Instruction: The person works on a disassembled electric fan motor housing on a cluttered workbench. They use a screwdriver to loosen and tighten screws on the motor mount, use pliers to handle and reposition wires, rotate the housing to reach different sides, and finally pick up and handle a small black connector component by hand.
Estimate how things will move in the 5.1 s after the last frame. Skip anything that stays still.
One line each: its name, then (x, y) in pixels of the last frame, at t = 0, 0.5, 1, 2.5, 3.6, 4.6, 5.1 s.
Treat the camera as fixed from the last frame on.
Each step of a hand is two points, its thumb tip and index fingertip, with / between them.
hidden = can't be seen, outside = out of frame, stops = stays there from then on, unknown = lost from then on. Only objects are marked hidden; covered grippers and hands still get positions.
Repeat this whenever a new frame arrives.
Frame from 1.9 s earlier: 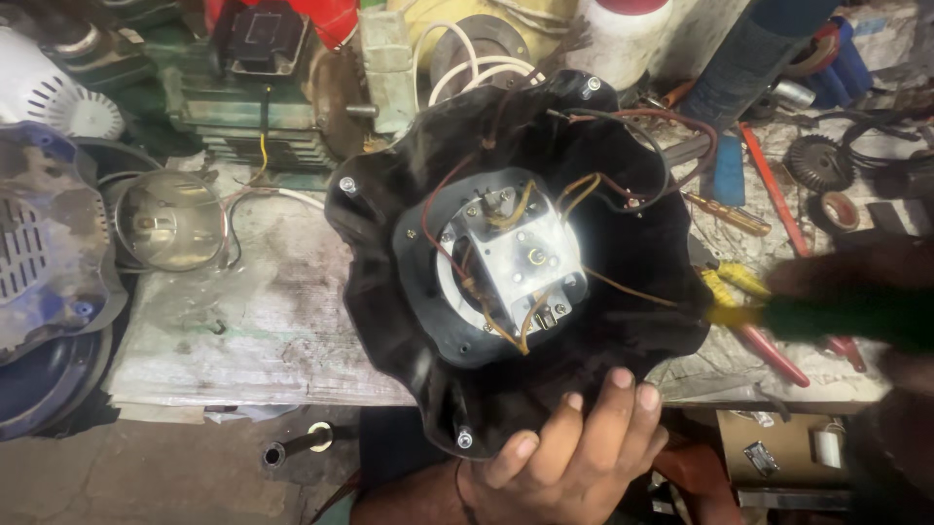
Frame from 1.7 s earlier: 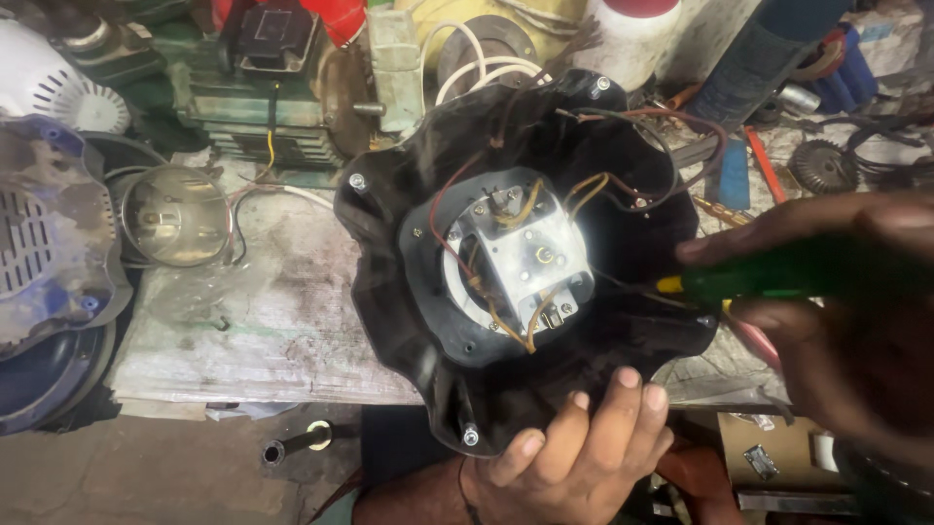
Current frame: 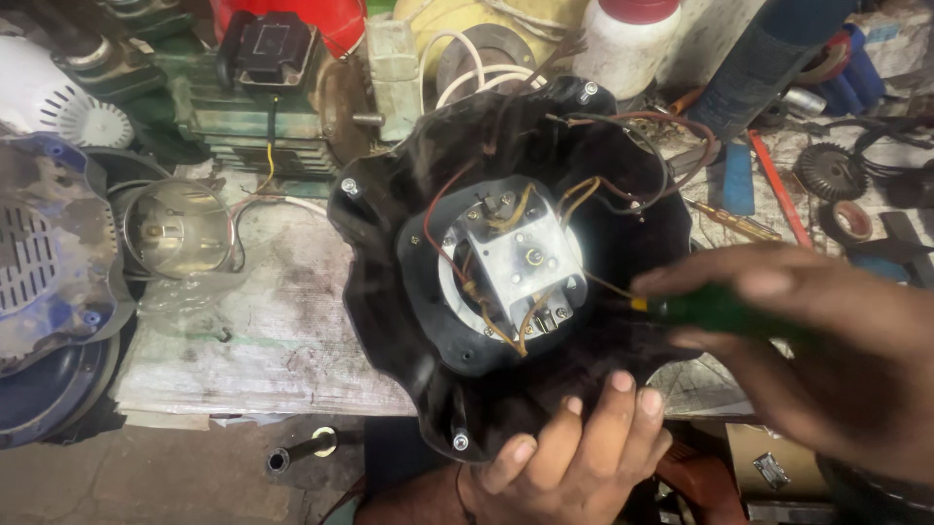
black motor housing with motor and wires: (511, 265) (496, 230) (493, 226) (491, 225) (483, 223) (476, 223) (473, 226)
green-handled screwdriver: (679, 306) (663, 224) (641, 227) (633, 208) (607, 210) (594, 199) (608, 203)
left hand: (638, 438)/(640, 380) (601, 339)/(620, 312) (587, 334)/(612, 306) (580, 324)/(595, 296) (563, 314)/(579, 292) (555, 306)/(569, 295) (557, 305)/(573, 296)
right hand: (683, 346)/(702, 248) (631, 249)/(684, 137) (623, 257)/(641, 146) (596, 245)/(626, 148) (587, 239)/(600, 149) (552, 240)/(570, 138) (556, 226)/(577, 122)

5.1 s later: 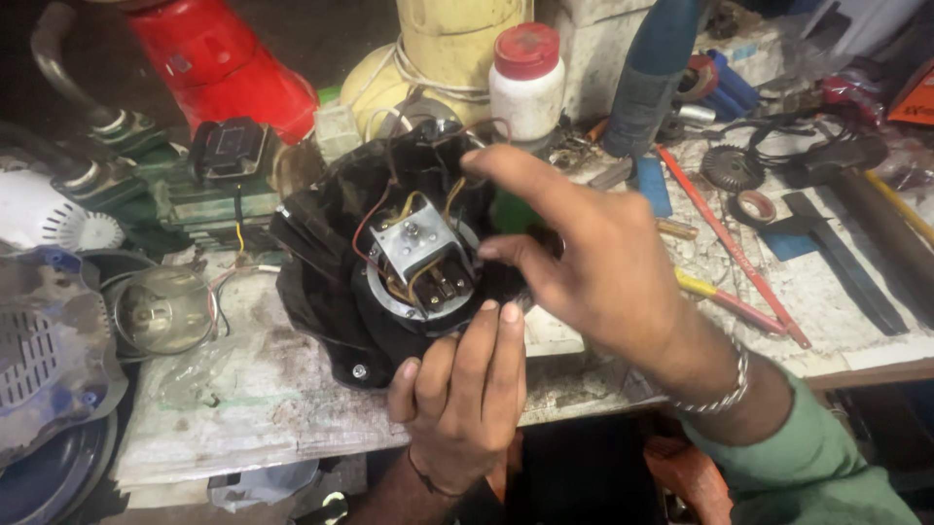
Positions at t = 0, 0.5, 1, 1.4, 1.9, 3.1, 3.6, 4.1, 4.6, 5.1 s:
black motor housing with motor and wires: (417, 261) (422, 258) (425, 254) (425, 257) (426, 255) (429, 257) (429, 257) (441, 257) (551, 311) (495, 277)
green-handled screwdriver: (511, 222) (516, 222) (523, 227) (516, 231) (509, 241) (529, 248) (526, 253) (570, 252) (684, 292) (619, 286)
left hand: (505, 318)/(512, 307) (506, 326)/(517, 305) (514, 326)/(518, 302) (512, 329)/(521, 300) (513, 327)/(519, 303) (521, 332)/(527, 304) (525, 331)/(533, 300) (504, 378)/(440, 356) (584, 465)/(588, 480) (552, 428)/(532, 441)
right hand: (477, 248)/(468, 163) (497, 259)/(487, 164) (513, 249)/(493, 178) (498, 252)/(458, 176) (492, 269)/(464, 198) (587, 254)/(550, 221) (559, 232)/(597, 217) (607, 281)/(562, 215) (702, 309)/(693, 278) (671, 314)/(631, 266)

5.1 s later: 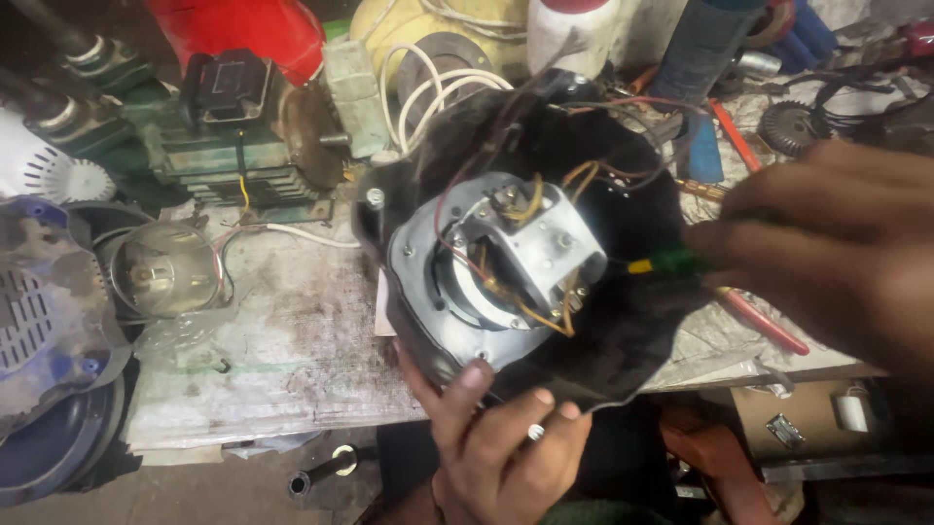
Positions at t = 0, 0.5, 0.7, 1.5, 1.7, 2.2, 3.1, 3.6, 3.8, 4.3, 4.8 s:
black motor housing with motor and wires: (528, 248) (455, 222) (467, 227) (455, 227) (453, 228) (447, 223) (452, 227) stops
green-handled screwdriver: (664, 262) hidden hidden hidden hidden hidden hidden hidden hidden hidden (577, 214)
left hand: (583, 410)/(565, 426) (558, 349)/(535, 320) (623, 319)/(618, 277) (578, 301)/(579, 271) (566, 304)/(569, 266) (560, 308)/(561, 272) (565, 317)/(573, 269) (568, 314)/(577, 264) (565, 309)/(575, 257) (562, 312)/(564, 258) (558, 314)/(567, 253)
right hand: (721, 295)/(681, 240) (619, 183)/(631, 147) (636, 198)/(631, 162) (618, 220)/(647, 192) (611, 237)/(623, 213) (664, 233)/(693, 190) (616, 228)/(631, 204) (645, 216)/(631, 189) (649, 240)/(658, 212) (630, 202)/(646, 177) (594, 238)/(609, 190)

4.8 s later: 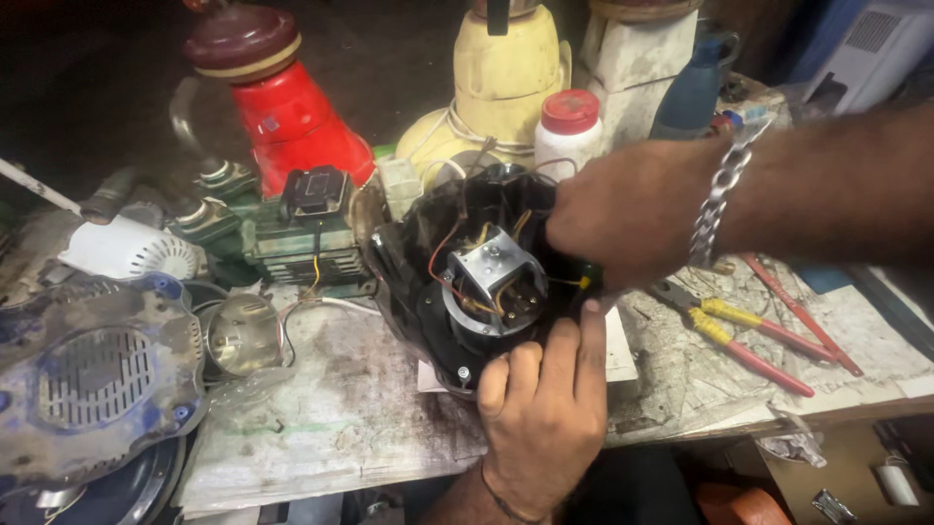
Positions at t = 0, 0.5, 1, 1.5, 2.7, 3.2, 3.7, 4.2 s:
right hand: (604, 293)/(611, 254) (608, 290)/(618, 265) (612, 246)/(610, 229) (618, 288)/(659, 263) (614, 286)/(621, 257) (613, 291)/(622, 273) (623, 288)/(630, 270) (597, 303)/(614, 278)

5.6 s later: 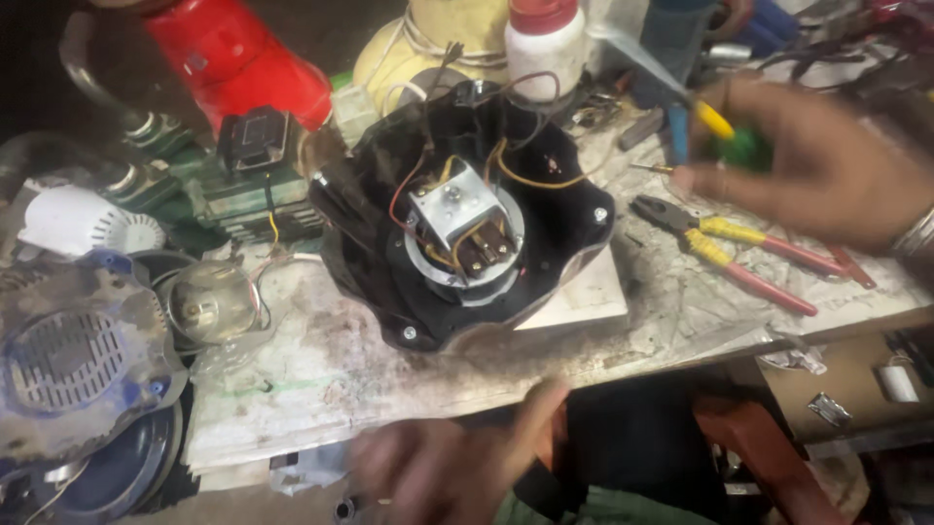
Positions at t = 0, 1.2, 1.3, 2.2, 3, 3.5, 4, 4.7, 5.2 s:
green-handled screwdriver: (718, 125) (711, 203) (728, 199) (742, 210) stops
pliers with yellow and red handles: (725, 244) (725, 244) (725, 244) (725, 244) (718, 241) (737, 245) (702, 345) (714, 346) (718, 341)
small metal screw: hidden (637, 289) (637, 289) (628, 286) (597, 324) (572, 353) (571, 364) (579, 367) (585, 360)
left hand: (536, 355)/(472, 312) (462, 351)/(356, 309) (457, 347)/(368, 308) (591, 362)/(567, 359) (577, 370)/(575, 358) (558, 365)/(559, 349) (549, 364)/(553, 358) (555, 364)/(560, 356) (560, 371)/(563, 356)
right hand: (664, 191)/(674, 162) (700, 226)/(710, 190) (721, 221)/(736, 191) (640, 303)/(635, 288) (716, 282)/(746, 249) (745, 288)/(759, 255) (755, 386)/(729, 353) (778, 380)/(735, 348) (793, 378)/(740, 346)

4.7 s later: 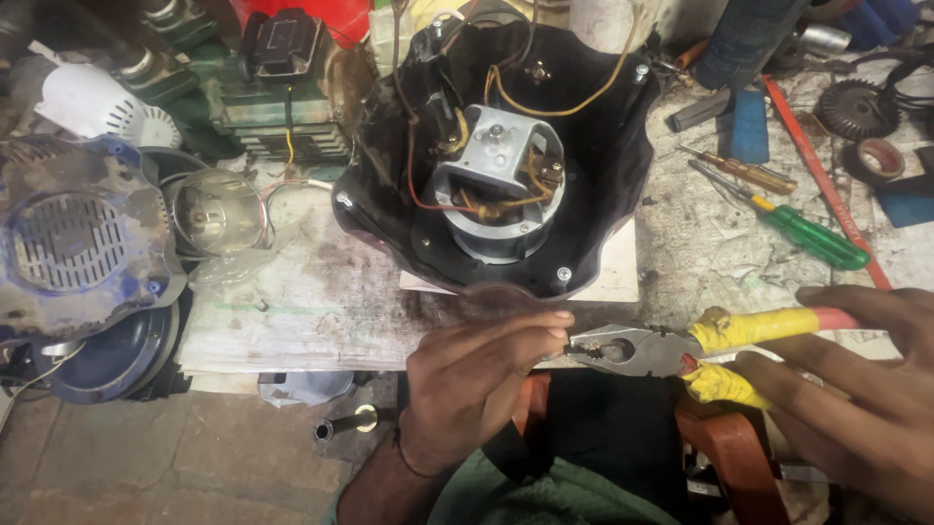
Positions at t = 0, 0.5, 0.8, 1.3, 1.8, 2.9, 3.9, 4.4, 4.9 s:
black motor housing with motor and wires: (498, 165) (498, 165) (498, 165) (509, 209) (581, 234) (567, 223) (588, 240) (582, 238) (579, 238)
pliers with yellow and red handles: (715, 354) (720, 350) (800, 307) (904, 259) (833, 297) (874, 382) (708, 307) (699, 305) (693, 304)
small metal screw: (572, 347) (580, 342) (646, 281) (722, 210) (632, 285) (672, 344) hidden hidden hidden
left hand: (548, 342)/(555, 334) (552, 349)/(558, 335) (551, 330)/(482, 257) (536, 343)/(537, 353) (603, 367)/(627, 379) (609, 358)/(633, 348) (630, 391)/(642, 400) (629, 386)/(632, 398) (628, 389)/(630, 401)
right hand: (771, 399)/(736, 360) (786, 401)/(741, 359) (820, 386)/(777, 351) (727, 415)/(715, 386) (691, 417)/(684, 403) (662, 383)/(646, 359) (768, 397)/(693, 312) (756, 395)/(692, 319) (754, 393)/(679, 313)

